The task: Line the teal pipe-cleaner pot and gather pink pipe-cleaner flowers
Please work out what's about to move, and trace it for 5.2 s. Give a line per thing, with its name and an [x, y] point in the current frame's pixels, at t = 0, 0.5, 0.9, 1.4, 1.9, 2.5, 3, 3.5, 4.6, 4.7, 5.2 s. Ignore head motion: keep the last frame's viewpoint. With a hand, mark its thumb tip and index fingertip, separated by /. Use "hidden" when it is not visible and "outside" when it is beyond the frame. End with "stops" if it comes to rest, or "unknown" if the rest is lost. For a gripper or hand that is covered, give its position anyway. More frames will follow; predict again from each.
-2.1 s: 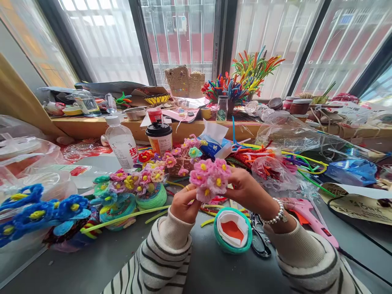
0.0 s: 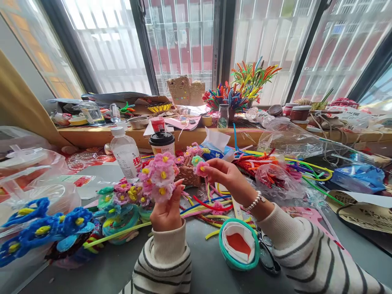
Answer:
bunch of pink pipe-cleaner flowers: [159, 176] [192, 180] [197, 185] [201, 181] [200, 174] [204, 192] [220, 201] hidden [160, 185] stops
pink pipe-cleaner flower: [201, 168] [226, 179] [222, 182] [223, 176] [218, 186] [225, 209] hidden hidden hidden hidden hidden
pink pipe-cleaner flower: hidden hidden hidden hidden hidden hidden hidden hidden [199, 150] [198, 150] [194, 139]
left hand: [180, 187]/[179, 183] [198, 199]/[197, 195] [203, 202]/[202, 205] [210, 203]/[210, 198] [210, 200]/[210, 198] [206, 206]/[205, 207] [208, 208]/[214, 206] unknown
right hand: [205, 170]/[203, 170] [229, 179]/[224, 178] [228, 183]/[222, 183] [230, 176]/[222, 178] [215, 194]/[213, 194] [218, 200]/[217, 200] [212, 205]/[224, 211] [215, 173]/[208, 174] [198, 151]/[195, 149] [198, 151]/[195, 149] [197, 137]/[197, 139]

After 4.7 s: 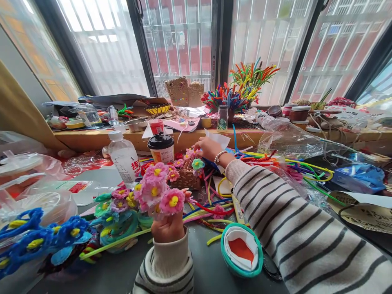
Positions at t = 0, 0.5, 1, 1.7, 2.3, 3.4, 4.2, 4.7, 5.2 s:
bunch of pink pipe-cleaner flowers: [159, 191] [158, 189] [161, 188] [164, 187] [186, 186] [195, 194] [212, 197] [211, 195] [229, 173]
pink pipe-cleaner flower: [198, 153] [194, 142] [197, 146] [198, 148] [230, 167] [216, 187] hidden hidden hidden
left hand: [184, 199]/[183, 195] [185, 197]/[182, 193] [187, 197]/[185, 193] [188, 197]/[184, 192] [193, 204]/[192, 199] [201, 208]/[197, 216] [203, 210]/[209, 212] [205, 210]/[209, 211] [221, 217]/[222, 212]
right hand: [198, 154]/[195, 152] [197, 140]/[197, 142] [196, 145]/[197, 141] [200, 147]/[200, 145] [237, 175]/[237, 173] [226, 204]/[224, 189] [215, 204]/[221, 213] [214, 200]/[219, 210] [222, 192]/[224, 192]

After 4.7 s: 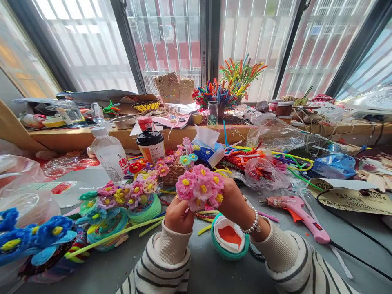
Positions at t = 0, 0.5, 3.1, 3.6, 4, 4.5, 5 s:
bunch of pink pipe-cleaner flowers: [200, 187] [217, 165] [194, 192] [183, 176] [185, 176] [178, 176] [185, 179]
pink pipe-cleaner flower: hidden hidden [169, 144] [251, 127] [201, 192] [211, 183] [201, 182]
left hand: [195, 203]/[198, 203] [209, 207]/[211, 202] [191, 202]/[191, 195] [190, 196]/[191, 194] [195, 196]/[194, 197] [192, 195]/[191, 190] [200, 200]/[200, 197]
right hand: [201, 190]/[207, 200] [209, 183]/[212, 183] [172, 145]/[174, 145] [256, 133]/[257, 131] [209, 197]/[207, 196] [220, 189]/[219, 188] [209, 185]/[209, 186]

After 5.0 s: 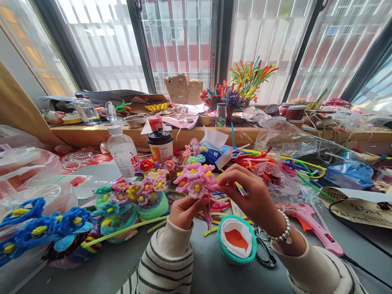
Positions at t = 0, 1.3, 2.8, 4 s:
bunch of pink pipe-cleaner flowers: [194, 180] hidden [200, 181] [208, 196]
pink pipe-cleaner flower: [211, 184] [200, 194] [193, 195] hidden
right hand: [219, 187]/[219, 188] [202, 205]/[201, 206] [206, 201]/[199, 200] [206, 204]/[207, 206]

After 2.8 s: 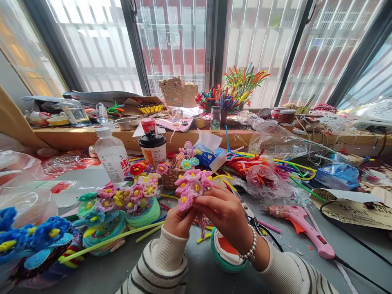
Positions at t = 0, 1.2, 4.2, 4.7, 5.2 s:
bunch of pink pipe-cleaner flowers: [193, 185] [202, 200] hidden [168, 192] [164, 193]
left hand: [201, 207]/[202, 203] [204, 212]/[205, 212] unknown
right hand: [199, 206]/[192, 205] [199, 209]/[200, 211] [200, 211]/[196, 204] [194, 217]/[200, 229] [197, 157]/[196, 157]

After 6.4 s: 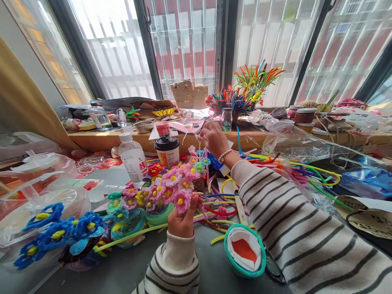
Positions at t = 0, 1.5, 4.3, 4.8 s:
bunch of pink pipe-cleaner flowers: [176, 185] [179, 184] [202, 208] [216, 213]
pale pink pipe-cleaner flower: [200, 138] [242, 148] [224, 202] [234, 223]
left hand: [197, 199]/[199, 197] [198, 199]/[201, 198] [216, 208]/[213, 200] unknown
right hand: [198, 135]/[200, 136] [244, 150]/[248, 148] [219, 211]/[221, 212] [223, 223]/[222, 224]

